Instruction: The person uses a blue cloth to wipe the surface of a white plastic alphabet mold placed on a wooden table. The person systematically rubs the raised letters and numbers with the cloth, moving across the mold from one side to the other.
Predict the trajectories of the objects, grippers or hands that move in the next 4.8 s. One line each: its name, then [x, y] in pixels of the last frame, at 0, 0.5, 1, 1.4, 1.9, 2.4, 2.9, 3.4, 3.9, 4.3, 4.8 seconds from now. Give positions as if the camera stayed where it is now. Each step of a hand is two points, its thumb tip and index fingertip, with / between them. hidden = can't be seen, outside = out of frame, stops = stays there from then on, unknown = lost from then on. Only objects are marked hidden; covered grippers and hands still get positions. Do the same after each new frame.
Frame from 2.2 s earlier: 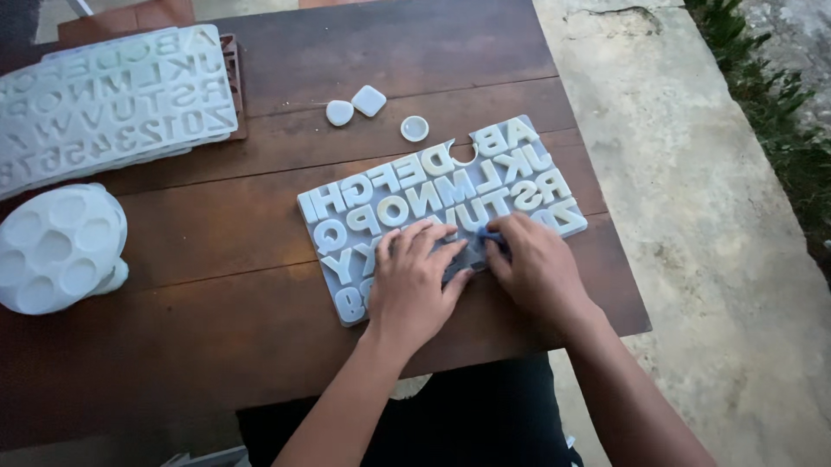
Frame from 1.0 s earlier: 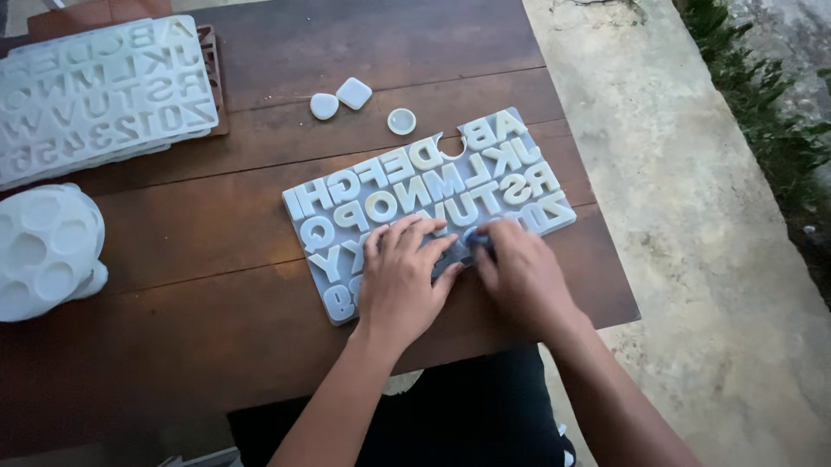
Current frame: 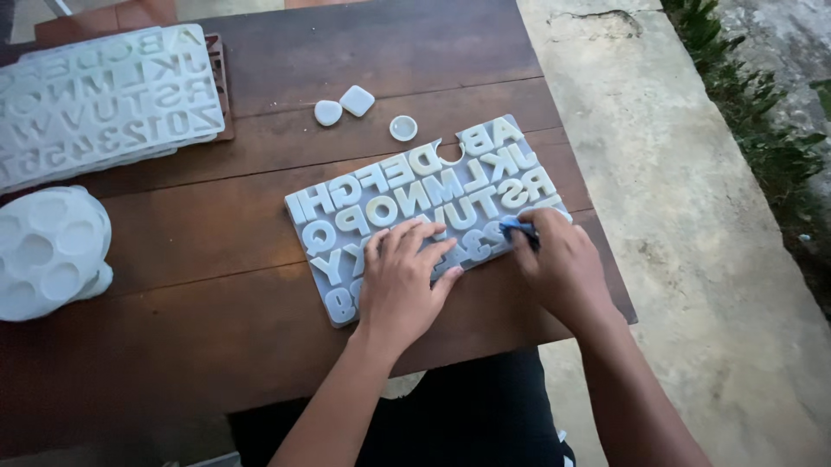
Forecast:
small blue cloth: [515, 228] [520, 217] [514, 220] [509, 221] [507, 219] [507, 238] [500, 245] [503, 248] [515, 243] [511, 248] [498, 260]
left hand: [458, 268]/[450, 246] [459, 268]/[451, 243] [480, 260]/[471, 219] [479, 258]/[474, 230] stops
right hand: [516, 234]/[521, 221] [514, 222]/[521, 208] [505, 230]/[514, 212] [504, 228]/[511, 213] [502, 231]/[506, 211] [506, 249]/[506, 232] [500, 257]/[497, 239] [504, 266]/[501, 242] [512, 256]/[510, 236] [509, 260]/[511, 241] [493, 275]/[495, 251]

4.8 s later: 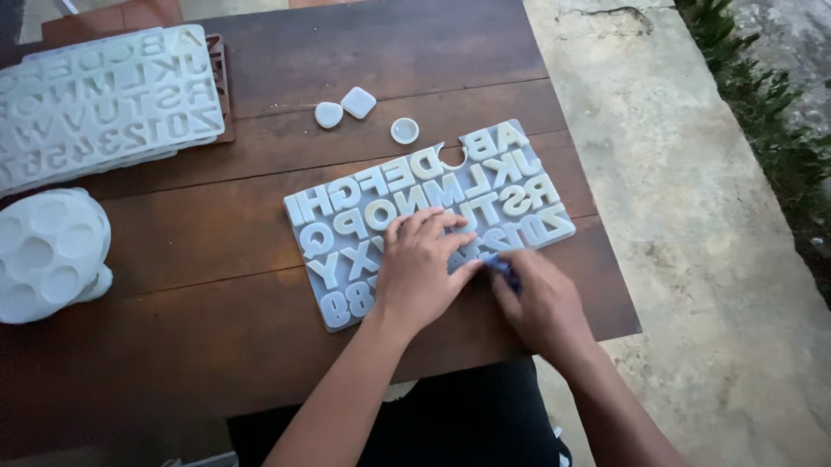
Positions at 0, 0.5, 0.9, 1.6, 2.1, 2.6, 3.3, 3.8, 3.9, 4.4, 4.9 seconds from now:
white alphabet mold with a notched edge: [428, 221] [399, 228] [398, 228] [399, 230] [401, 232] [392, 231] stops
small blue cloth: [499, 266] [524, 242] [486, 236] [483, 237] [487, 237] [537, 247] [487, 250] [488, 249] [503, 260] [505, 241] [504, 241]
left hand: [477, 262]/[471, 238] [473, 266]/[451, 241] [470, 272]/[460, 246] [474, 275]/[460, 247] [471, 273]/[461, 247] [467, 275]/[454, 247] [473, 270]/[467, 243] stops
right hand: [494, 281]/[496, 257] [517, 250]/[523, 233] [488, 249]/[486, 229] [483, 249]/[483, 233] [488, 249]/[485, 234] [526, 257]/[532, 242] [489, 262]/[489, 245] [488, 263]/[492, 240] [505, 275]/[504, 252] [503, 250]/[504, 233] [500, 248]/[498, 233]

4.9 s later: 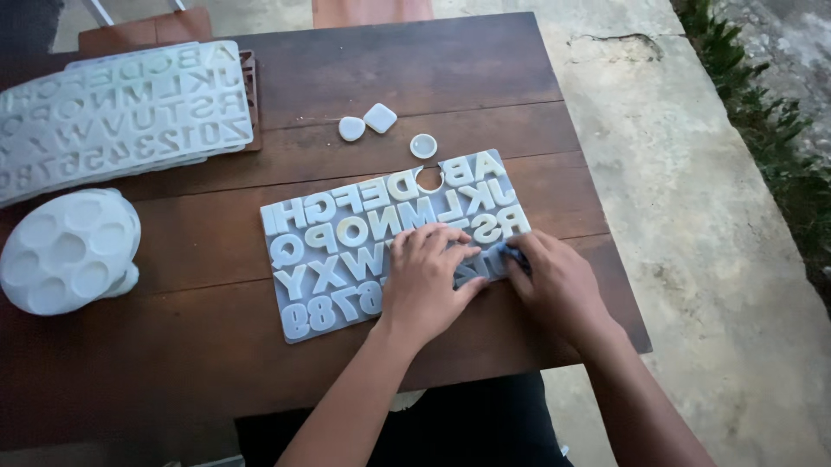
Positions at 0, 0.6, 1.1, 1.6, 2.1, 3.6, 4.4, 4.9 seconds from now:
small blue cloth: [512, 254] [512, 251] [512, 249] [547, 239] [543, 231] [524, 263] [506, 226] [445, 264]
left hand: [482, 279]/[475, 251] [482, 280]/[475, 253] [486, 276]/[474, 250] [496, 280]/[489, 250] [492, 281]/[491, 263] [492, 278]/[491, 263] [499, 284]/[499, 256] [336, 300]/[300, 260]
right hand: [508, 261]/[507, 247] [503, 259]/[509, 243] [505, 254]/[511, 243] [541, 247]/[543, 230] [541, 245]/[550, 229] [524, 274]/[527, 257] [499, 233]/[506, 218] [447, 275]/[449, 258]

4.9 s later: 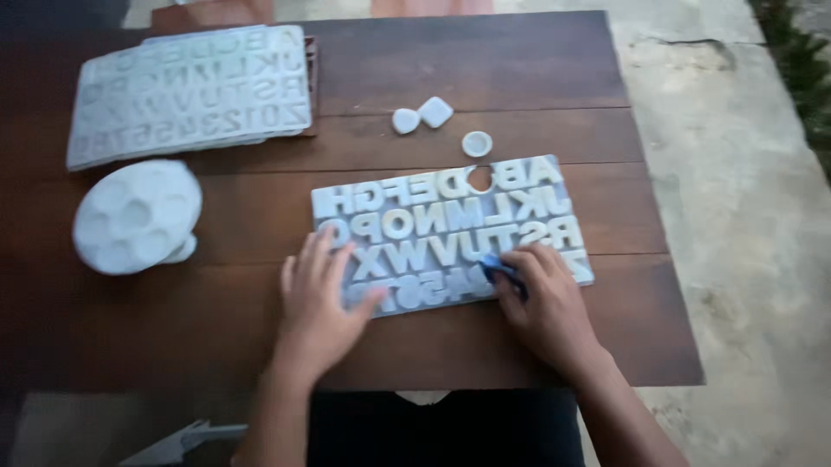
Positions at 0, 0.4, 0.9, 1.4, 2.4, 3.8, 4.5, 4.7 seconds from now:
white alphabet mold with a notched edge: [451, 236] [512, 259] [507, 258] [508, 269] [513, 274] [513, 280] [518, 278] [520, 277]
small blue cloth: [497, 266] [431, 232] [405, 244] [401, 233] [409, 224] [427, 219] [482, 232] [460, 244]
left hand: [384, 290]/[353, 247] [402, 284]/[397, 254] [395, 274]/[378, 242] [398, 276]/[381, 243] [395, 276]/[394, 252] [416, 279]/[404, 244] [435, 282]/[428, 243] [442, 287]/[435, 244]
right hand: [497, 277]/[501, 261] [430, 243]/[433, 225] [414, 254]/[414, 247] [410, 246]/[420, 242] [412, 232]/[413, 221] [431, 228]/[426, 218] [485, 252]/[483, 227] [470, 257]/[468, 243]

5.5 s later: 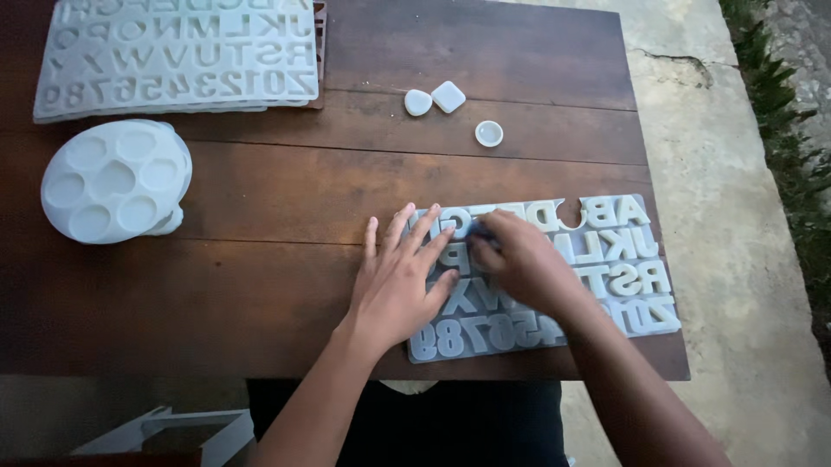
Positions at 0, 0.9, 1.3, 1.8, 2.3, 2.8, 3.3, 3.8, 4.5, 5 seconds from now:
small blue cloth: [480, 230] [477, 229] [489, 230] [515, 231] [505, 240] [553, 243] [546, 245] [543, 244] [508, 247] [523, 247]
left hand: [455, 274]/[452, 234] [454, 273]/[453, 233] [451, 272]/[451, 236] [448, 271]/[447, 237] [454, 274]/[451, 243] [445, 274]/[448, 243] [450, 275]/[450, 247] [479, 277]/[472, 237] [496, 275]/[484, 236] [496, 275]/[484, 239]
right hand: [474, 241]/[478, 238] [479, 243]/[490, 237] [486, 244]/[492, 236] [505, 243]/[510, 236] [501, 254]/[507, 236] [546, 250]/[552, 246] [538, 252]/[548, 244] [536, 249]/[545, 246] [515, 269]/[514, 253] [526, 255]/[515, 250]

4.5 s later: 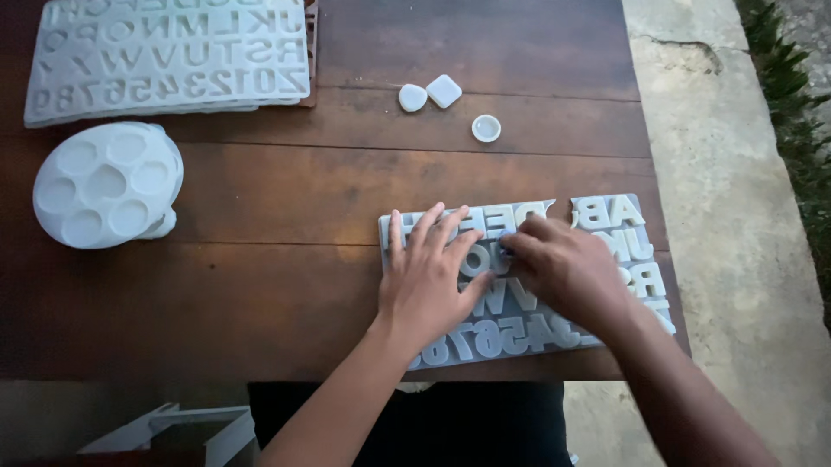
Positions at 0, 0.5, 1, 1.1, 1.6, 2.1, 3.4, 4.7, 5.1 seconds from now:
small blue cloth: [505, 245] [519, 245] [506, 247] [509, 246] [550, 236] [538, 223] [564, 237] [582, 254] [584, 257]
left hand: [491, 275]/[479, 235] [491, 275]/[479, 238] [495, 274]/[479, 238] [494, 275]/[481, 238] [493, 275]/[482, 239] [495, 277]/[495, 239] stops
right hand: [512, 267]/[510, 251] [523, 254]/[512, 248] [513, 259]/[520, 255] [520, 264]/[521, 255] [546, 254]/[554, 236] [534, 234]/[537, 228] [563, 256]/[568, 237] [583, 270]/[587, 260] [583, 273]/[583, 256]

